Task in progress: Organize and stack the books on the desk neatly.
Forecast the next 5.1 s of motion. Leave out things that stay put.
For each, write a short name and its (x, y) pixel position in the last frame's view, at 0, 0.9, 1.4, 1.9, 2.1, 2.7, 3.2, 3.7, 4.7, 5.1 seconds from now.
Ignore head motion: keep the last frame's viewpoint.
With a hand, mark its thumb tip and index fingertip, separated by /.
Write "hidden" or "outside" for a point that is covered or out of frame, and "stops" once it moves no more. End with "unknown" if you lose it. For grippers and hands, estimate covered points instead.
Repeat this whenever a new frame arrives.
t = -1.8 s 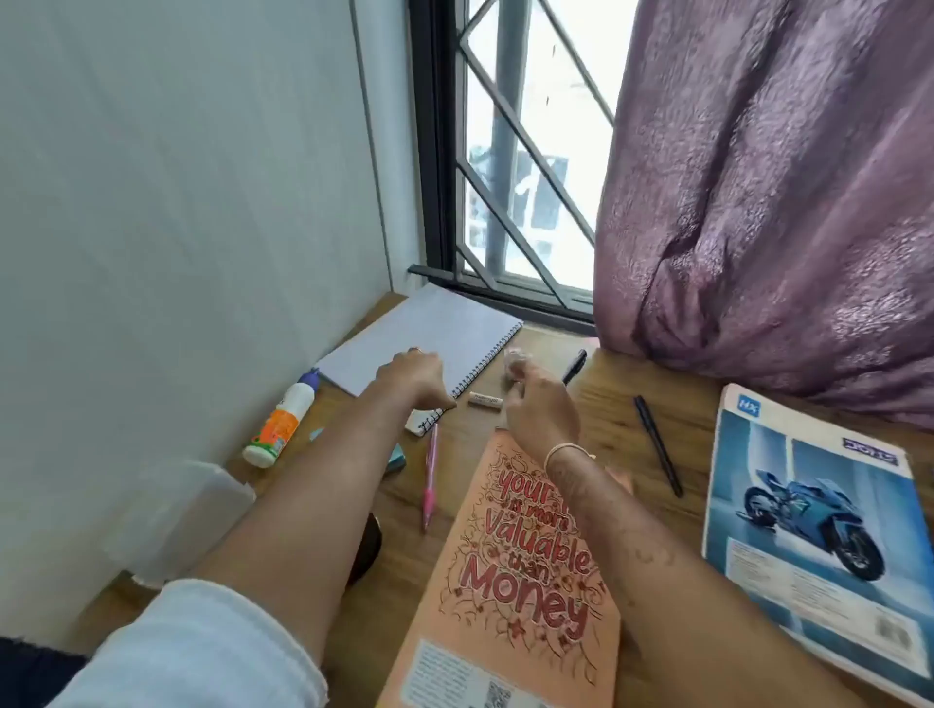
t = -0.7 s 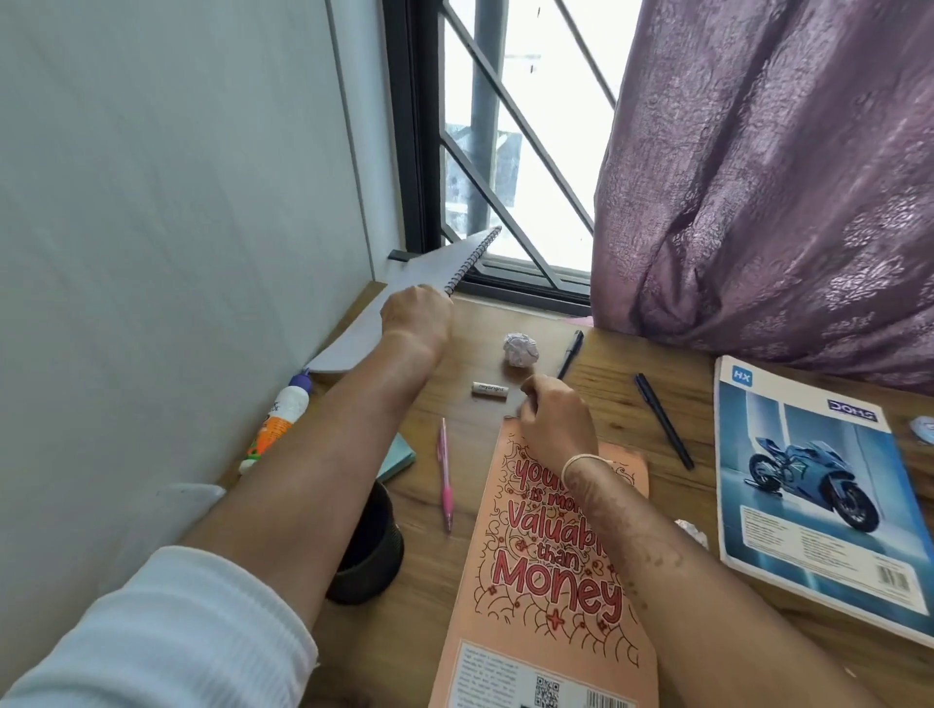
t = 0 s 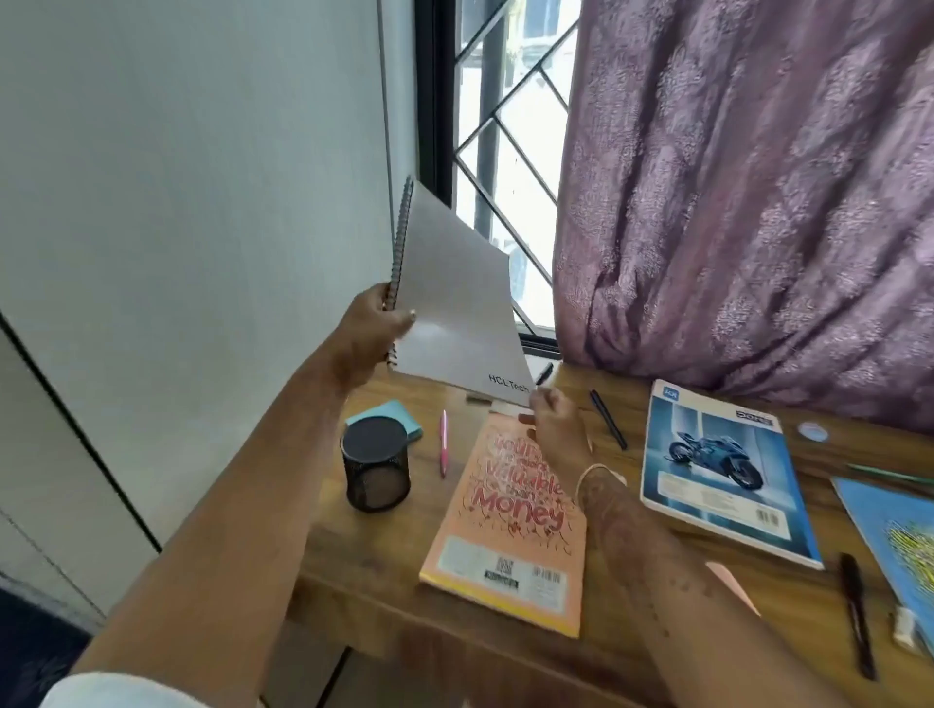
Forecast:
white spiral notebook: (455, 304) (419, 562) (361, 580) (349, 591) (390, 590) (587, 584) (696, 592) (687, 531) (632, 448) (654, 448)
orange notebook with car cover: (514, 514) (514, 514) (529, 498) (528, 450) (495, 419) (572, 554) (666, 556) (656, 515) (612, 445) (634, 443)
blue motorcycle notebook: (722, 467) (722, 467) (722, 467) (722, 467) (722, 467) (722, 467) (722, 467) (722, 467) (740, 450) (741, 335)
left hand: (411, 318)/(419, 306) (362, 575)/(351, 514) (276, 603)/(314, 520) (280, 598)/(294, 535) (313, 581)/(335, 531) (484, 555)/(509, 551) (593, 556)/(613, 542) (624, 521)/(616, 502) (598, 428)/(576, 432) (600, 434)/(599, 415)
right hand: (535, 388)/(524, 392) (546, 550)/(528, 561) (505, 582)/(580, 572) (562, 491)/(566, 487) (540, 490)/(554, 441) (421, 706)/(463, 595) (785, 622)/(784, 616) (789, 517)/(767, 509) (745, 476)/(804, 478) (794, 363)/(800, 345)

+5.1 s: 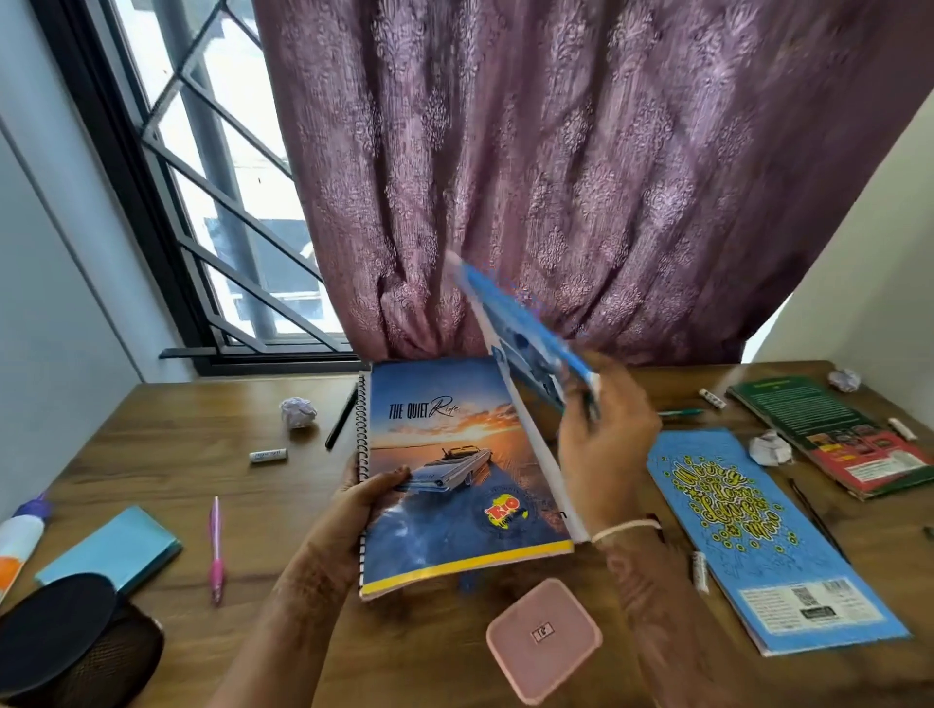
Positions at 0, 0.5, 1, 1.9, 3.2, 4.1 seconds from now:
white spiral notebook: (470, 479) (558, 491) hidden hidden hidden hidden
orange notebook with car cover: (454, 470) (542, 507) (698, 608) (716, 630) (709, 588) (814, 534)
blue motorcycle notebook: (525, 339) (545, 441) (652, 498) (663, 540) (663, 526) (791, 500)
light blue skiing notebook: (752, 528) (752, 528) (752, 528) (775, 522) (834, 451) (778, 462)
left hand: (409, 483)/(406, 456) (474, 487)/(470, 450) (591, 569)/(586, 518) (653, 575)/(620, 531) (654, 551)/(616, 505) (734, 479)/(730, 439)
right hand: (574, 375)/(575, 354) (483, 589)/(451, 520) (814, 544)/(796, 523) (859, 589)/(867, 604) outside outside/(920, 522)

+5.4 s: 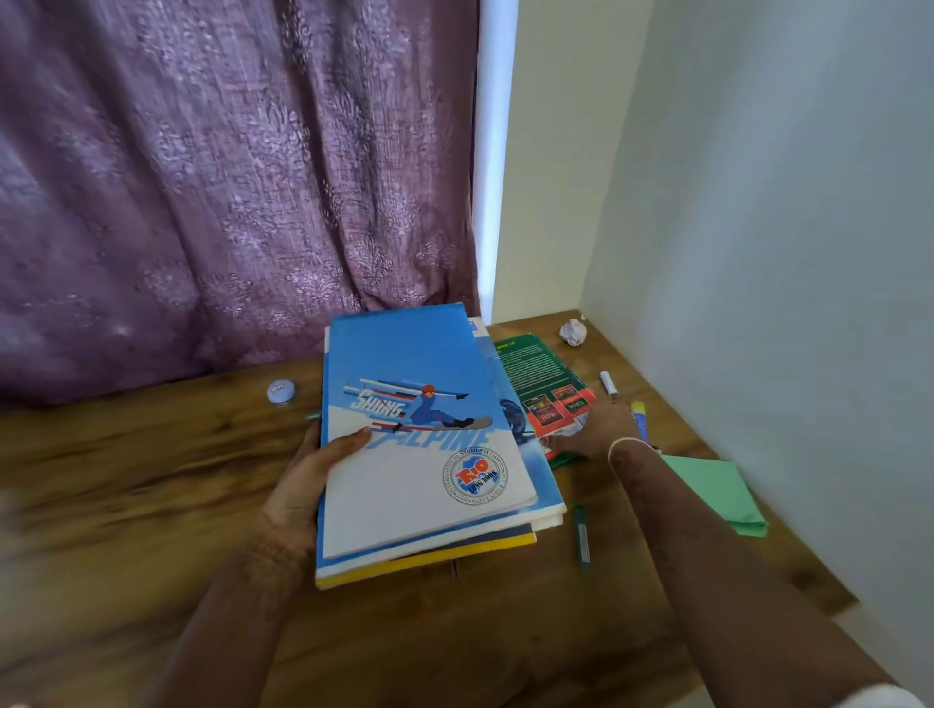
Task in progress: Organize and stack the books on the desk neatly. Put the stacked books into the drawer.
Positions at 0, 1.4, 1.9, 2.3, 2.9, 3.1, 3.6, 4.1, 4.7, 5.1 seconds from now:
orange notebook with car cover: (423, 482) (356, 493) hidden hidden hidden hidden hidden hidden hidden hidden
blue motorcycle notebook: (438, 453) (366, 455) (272, 544) (253, 653) outside (362, 684) (362, 659) stops
light blue skiing notebook: (420, 423) (349, 433) (258, 507) (242, 611) (357, 678) (351, 645) (347, 635) stops
green and red Book of Why: (543, 391) (358, 286) (190, 527) (218, 625) (349, 699) (340, 669) (337, 644) (344, 648) stops
left hand: (373, 435)/(366, 416) (286, 456)/(276, 434) (123, 529)/(167, 493) (74, 630)/(187, 604) (227, 655)/(293, 662) (244, 663)/(263, 650) (241, 676)/(261, 641) (296, 668)/(276, 594) outside outside
right hand: (535, 443)/(569, 410) (391, 293)/(406, 278) outside/(4, 619) (272, 601)/(353, 566) (432, 692)/(465, 649) (413, 656)/(451, 613) (395, 612)/(427, 596) (490, 603)/(498, 595) outside outside/(530, 705)

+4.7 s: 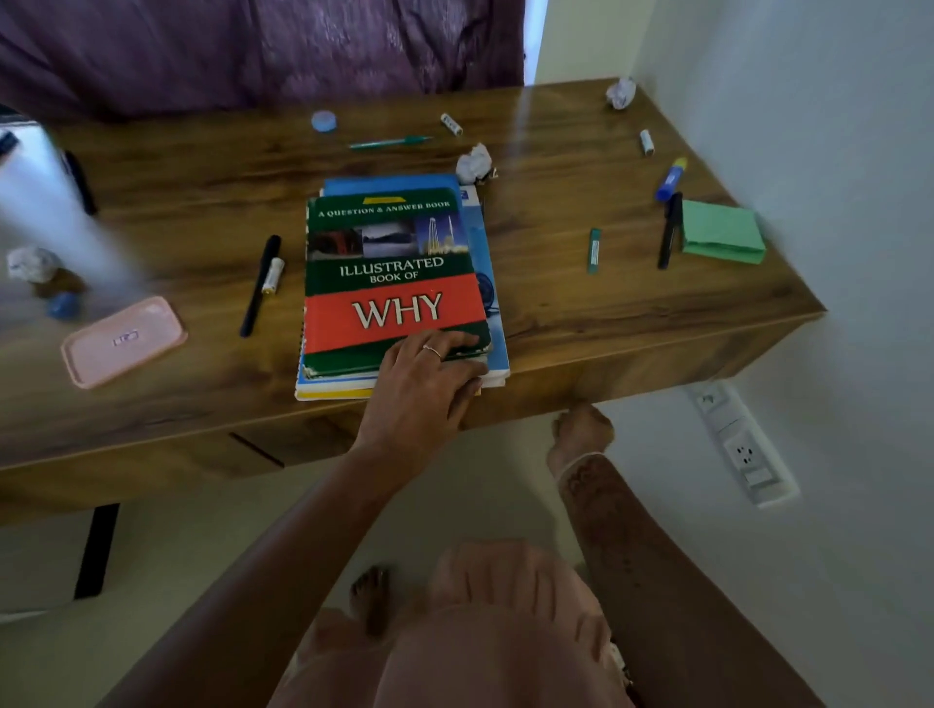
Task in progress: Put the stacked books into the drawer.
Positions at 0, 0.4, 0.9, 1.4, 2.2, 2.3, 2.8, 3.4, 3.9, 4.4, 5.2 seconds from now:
green and red Book of Why: (394, 277) (394, 277) (394, 277) (394, 277) (394, 277) (394, 277) (394, 277) (394, 277) (394, 277) (392, 278) (395, 232)
wooden drawer: (533, 397) (533, 397) (533, 397) (533, 397) (555, 468) (563, 491) (563, 634) (566, 617) (552, 560) stops
left hand: (472, 385)/(482, 368) (475, 389)/(477, 368) (460, 412)/(474, 368) (441, 404)/(479, 354) (481, 422)/(491, 377) (500, 468)/(498, 425) (479, 609)/(494, 571) (475, 628)/(493, 591) (334, 409)/(307, 365) (343, 330)/(334, 336) (348, 289)/(309, 274)
right hand: (575, 404)/(567, 404) (553, 383)/(528, 385) (548, 389)/(525, 391) (547, 395)/(522, 393) (575, 487)/(552, 475) (581, 500)/(556, 486) (577, 583)/(629, 543) (524, 605)/(524, 590) (466, 382)/(488, 361) (450, 320)/(486, 326) (466, 308)/(485, 311)

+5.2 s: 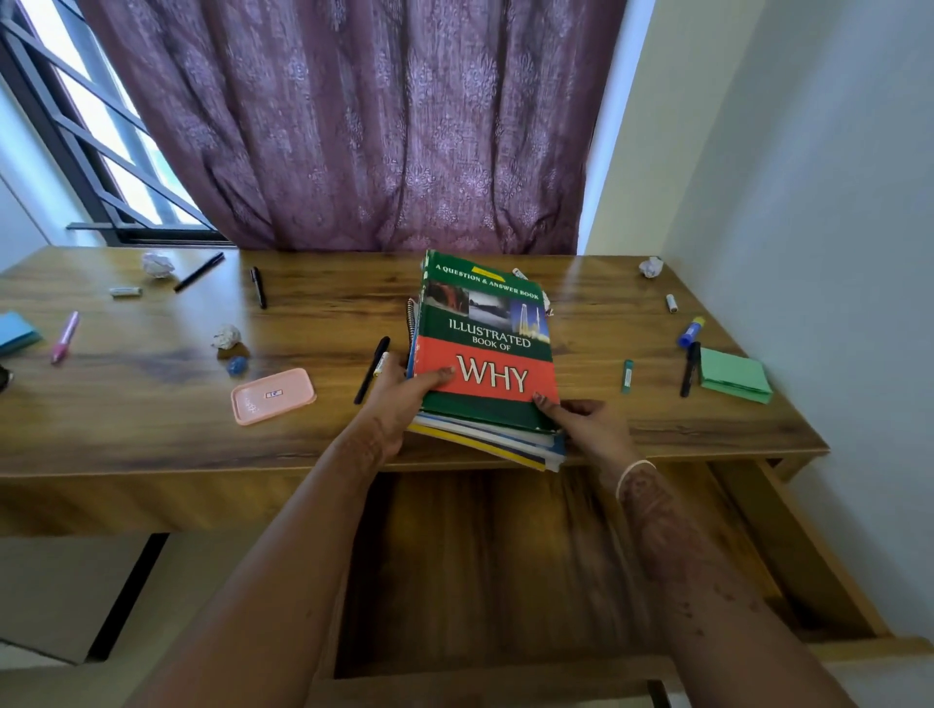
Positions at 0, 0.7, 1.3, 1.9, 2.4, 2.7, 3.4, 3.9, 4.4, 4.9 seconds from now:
blue motorcycle notebook: (489, 382) (613, 538) (688, 652) (667, 544) (672, 546) (671, 545) hidden hidden hidden hidden
light blue skiing notebook: (486, 372) (607, 534) (691, 660) (673, 538) (677, 542) (677, 543) (677, 539) (671, 544) (675, 543) (681, 542)
green and red Book of Why: (486, 343) (609, 514) (695, 648) (672, 518) (678, 528) (685, 533) (716, 547) (708, 546) (711, 544) (718, 545)
left hand: (456, 374)/(430, 362) (529, 565)/(532, 538) (617, 671)/(608, 657) (645, 559)/(610, 562) (664, 579)/(610, 552) (662, 595)/(612, 557) (692, 627)/(639, 571) (616, 559)/(596, 523) (637, 556)/(602, 525) (638, 553)/(610, 519)
right hand: (533, 398)/(543, 405) (729, 637)/(668, 574) outside/(765, 695) (737, 539)/(735, 553) (737, 562)/(731, 555) (747, 579)/(749, 581) (757, 603)/(751, 586) (741, 573)/(745, 554) (734, 575)/(737, 545) (737, 568)/(727, 547)

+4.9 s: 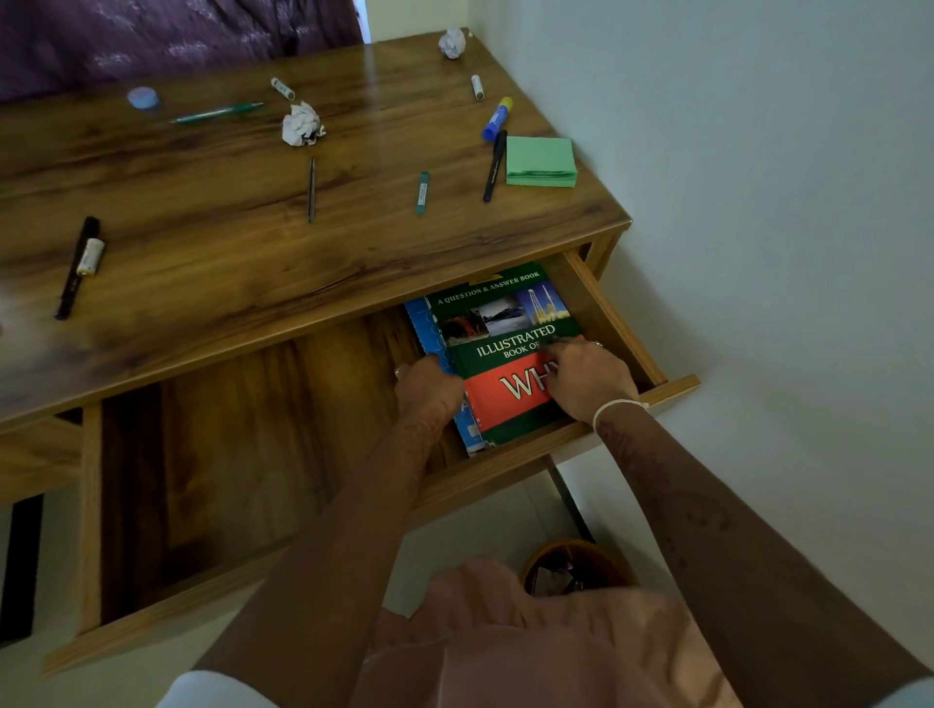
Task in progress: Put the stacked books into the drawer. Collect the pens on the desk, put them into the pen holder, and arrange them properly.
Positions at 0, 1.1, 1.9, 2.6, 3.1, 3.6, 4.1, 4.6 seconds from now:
light blue skiing notebook: (487, 359) (488, 361) (499, 371) (400, 388) hidden hidden hidden hidden
green and red Book of Why: (515, 352) (516, 355) (527, 366) (455, 369) hidden hidden hidden hidden
left hand: (457, 382)/(434, 357) (485, 412)/(474, 384) (446, 416)/(452, 405) outside outside outside outside outside
right hand: (543, 366)/(539, 349) (547, 371)/(543, 360) (522, 389)/(524, 372) (29, 385)/(12, 322) outside outside outside outside

